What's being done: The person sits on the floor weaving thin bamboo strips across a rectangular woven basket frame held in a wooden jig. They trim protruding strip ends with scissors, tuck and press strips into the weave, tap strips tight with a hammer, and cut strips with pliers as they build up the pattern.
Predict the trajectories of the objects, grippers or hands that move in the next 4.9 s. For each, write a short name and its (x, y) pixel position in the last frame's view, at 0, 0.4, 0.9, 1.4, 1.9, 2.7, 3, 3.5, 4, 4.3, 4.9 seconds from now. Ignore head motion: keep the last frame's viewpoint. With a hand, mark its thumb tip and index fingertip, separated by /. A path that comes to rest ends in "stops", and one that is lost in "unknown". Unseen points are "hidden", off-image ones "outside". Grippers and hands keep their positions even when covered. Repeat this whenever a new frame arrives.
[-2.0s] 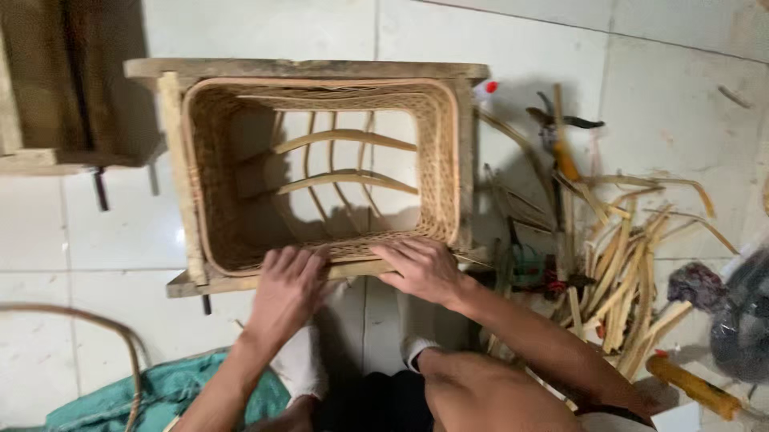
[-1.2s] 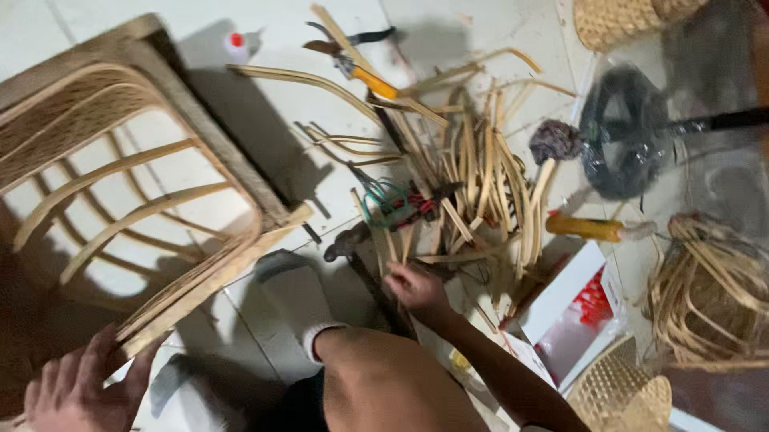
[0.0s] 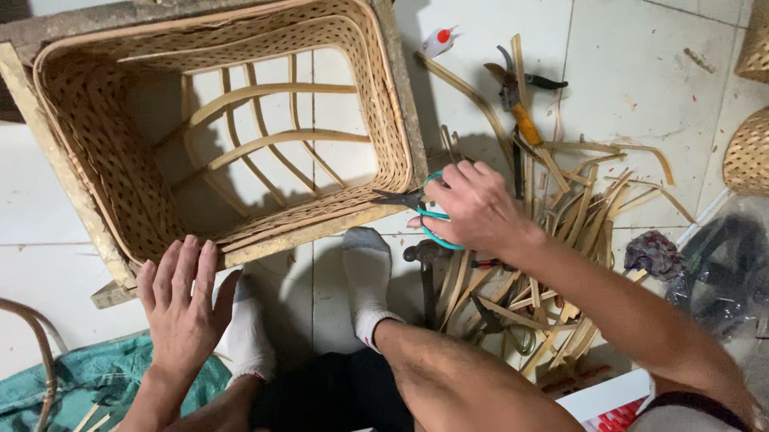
rectangular woven basket in wooden jig: (228, 132) (223, 137) (222, 134) (216, 128) (215, 130) (221, 122) (222, 119) (222, 115) (223, 109) (222, 108) (218, 105)
teal-handled scissors: (423, 204) (419, 196) (409, 202) (397, 204) (393, 205) (345, 203) (343, 201) (338, 194) (324, 193) (310, 194) (306, 193)
left hand: (230, 276)/(209, 245) (228, 270)/(207, 238) (224, 267)/(202, 235) (220, 265)/(197, 233) (215, 266)/(194, 233) (213, 261)/(190, 227) (212, 259)/(190, 226) (207, 254)/(191, 222) (205, 253)/(189, 219) (202, 251)/(185, 215) (198, 249)/(182, 214)
right hand: (414, 225)/(442, 197) (415, 219)/(438, 188) (403, 223)/(428, 190) (391, 230)/(415, 190) (386, 226)/(413, 193) (344, 227)/(364, 188) (343, 227)/(359, 183) (339, 222)/(360, 181) (326, 224)/(346, 178) (311, 225)/(333, 178) (308, 220)/(332, 179)

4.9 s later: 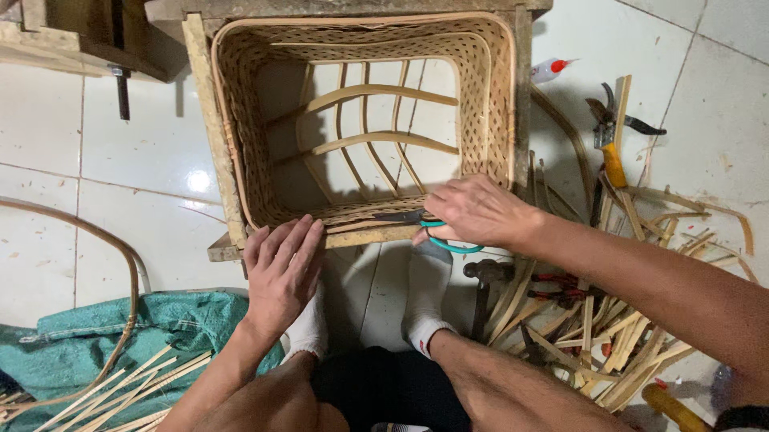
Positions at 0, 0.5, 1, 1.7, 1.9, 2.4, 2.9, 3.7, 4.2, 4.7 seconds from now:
rectangular woven basket in wooden jig: (367, 127) (361, 110) (362, 106) (361, 110) (363, 112) (360, 108) (361, 106) (357, 109) (354, 124) (355, 146)
teal-handled scissors: (427, 221) (410, 208) (396, 199) (381, 212) (381, 212) (368, 211) (347, 211) (333, 214) (330, 227) (563, 239)
left hand: (316, 254)/(318, 222) (308, 243)/(310, 204) (304, 239)/(305, 204) (283, 244)/(281, 214) (283, 246)/(280, 216) (269, 239)/(258, 209) (264, 236)/(255, 209) (259, 242)/(205, 202) (261, 262)/(192, 219) (260, 218)/(205, 184)
right hand: (419, 245)/(443, 209) (403, 236)/(428, 201) (392, 231)/(414, 185) (377, 242)/(404, 205) (377, 241)/(402, 205) (365, 238)/(392, 204) (342, 239)/(371, 201) (328, 242)/(356, 199) (324, 251)/(356, 215) (545, 249)/(568, 258)

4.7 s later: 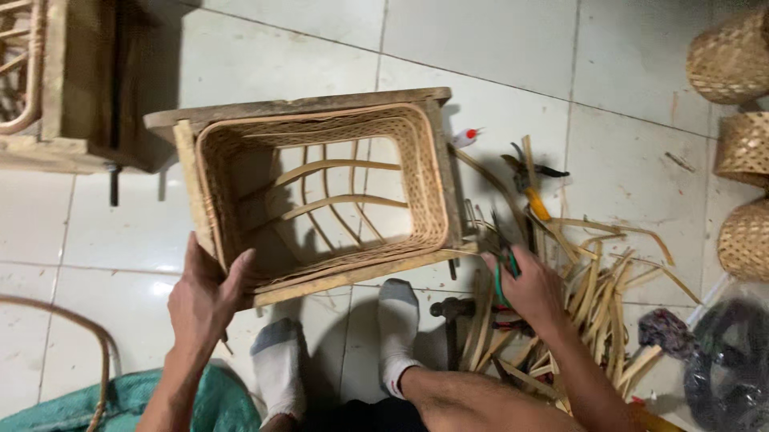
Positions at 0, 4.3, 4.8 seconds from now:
rectangular woven basket in wooden jig: (322, 198) (304, 134) (304, 134)
long pale bamboo strip: hidden (190, 202) (169, 318)
left hand: (245, 264)/(195, 241) (62, 284)/(78, 264) outside
right hand: (490, 265)/(510, 271) (274, 144)/(273, 149) unknown

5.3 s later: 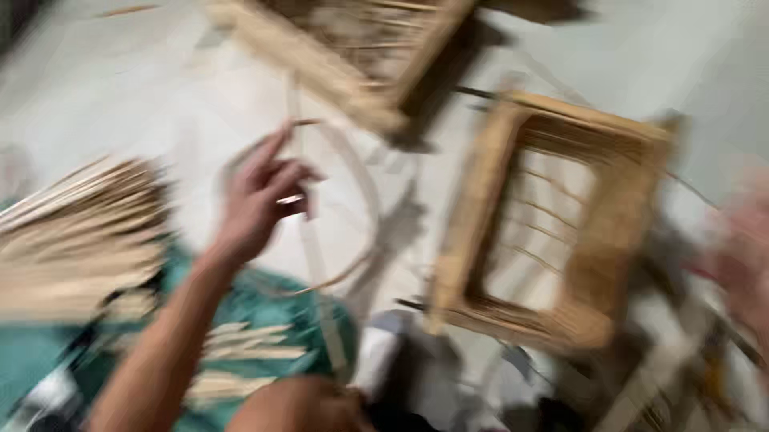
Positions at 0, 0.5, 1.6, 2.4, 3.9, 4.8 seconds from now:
long pale bamboo strip: (336, 354) outside outside (393, 302) (367, 292) (486, 369)
left hand: (292, 169)/(284, 128) (409, 215)/(437, 203) (499, 193)/(477, 234) (443, 178)/(456, 186) (370, 205)/(377, 169) (414, 232)/(384, 180)
right hand: (719, 208)/(713, 173) (671, 237)/(571, 253) (630, 210)/(548, 269) (507, 226)/(509, 181) (586, 217)/(590, 198) (690, 305)/(728, 281)

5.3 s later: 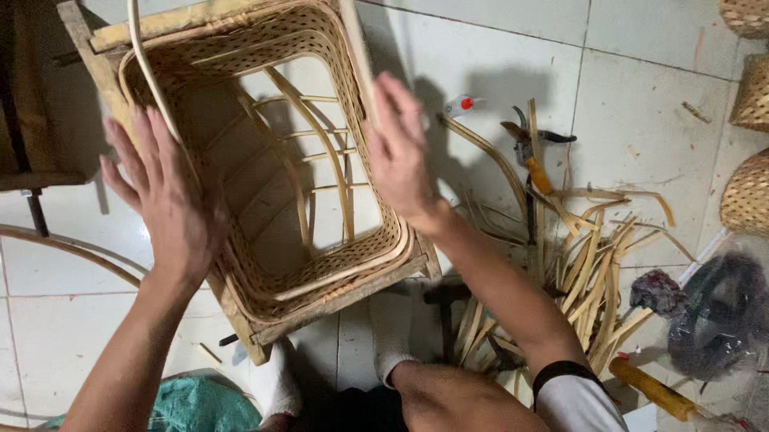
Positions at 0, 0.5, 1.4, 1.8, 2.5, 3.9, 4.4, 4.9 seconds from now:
long pale bamboo strip: (342, 276) (348, 276) (353, 310) (360, 317) (406, 295) (335, 327) stops
left hand: (212, 168)/(145, 116) (205, 187)/(145, 134) (302, 322)/(269, 330) (350, 307)/(343, 304) (393, 318)/(400, 305) (266, 101)/(279, 84) (266, 96)/(260, 17) (328, 78)/(301, 2)
right hand: (368, 123)/(372, 87) (355, 142)/(343, 104) (379, 176)/(379, 141) (373, 186)/(376, 150) (376, 185)/(380, 148) (352, 116)/(385, 68) (350, 110)/(385, 66) (347, 101)/(379, 57)

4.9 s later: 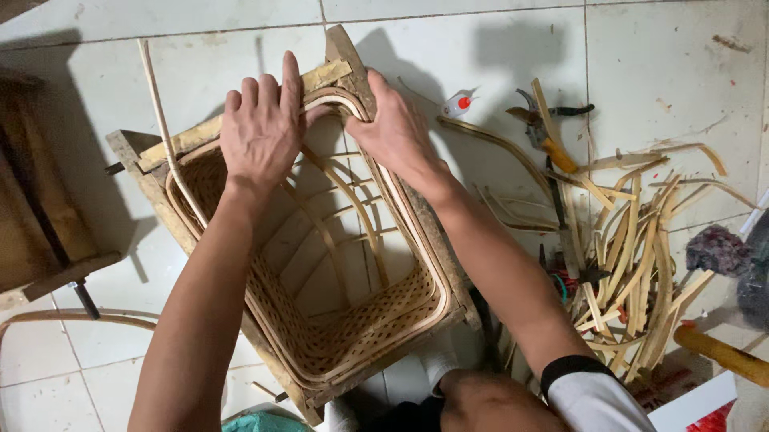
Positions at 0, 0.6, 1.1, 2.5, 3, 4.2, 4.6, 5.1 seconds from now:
pruning shears with orange and black handles: (541, 132) (541, 132) (541, 132) (603, 104) (349, 201) (316, 169) (318, 168) (380, 194)
long pale bamboo strip: (387, 348) (389, 346) (396, 356) (400, 333) (387, 341) (392, 336) stops
left hand: (329, 105)/(287, 39) (274, 176)/(279, 170) (242, 147)/(252, 152) (274, 143)/(276, 134) (267, 138)/(268, 129) (268, 141)/(268, 134) (270, 136)/(271, 126) (281, 169)/(286, 158)
right hand: (353, 121)/(376, 68) (349, 110)/(372, 54) (338, 138)/(381, 69) (589, 103)/(601, 86) (352, 233)/(340, 221) (326, 210)/(323, 204) (324, 200)/(317, 191) (371, 213)/(364, 208)

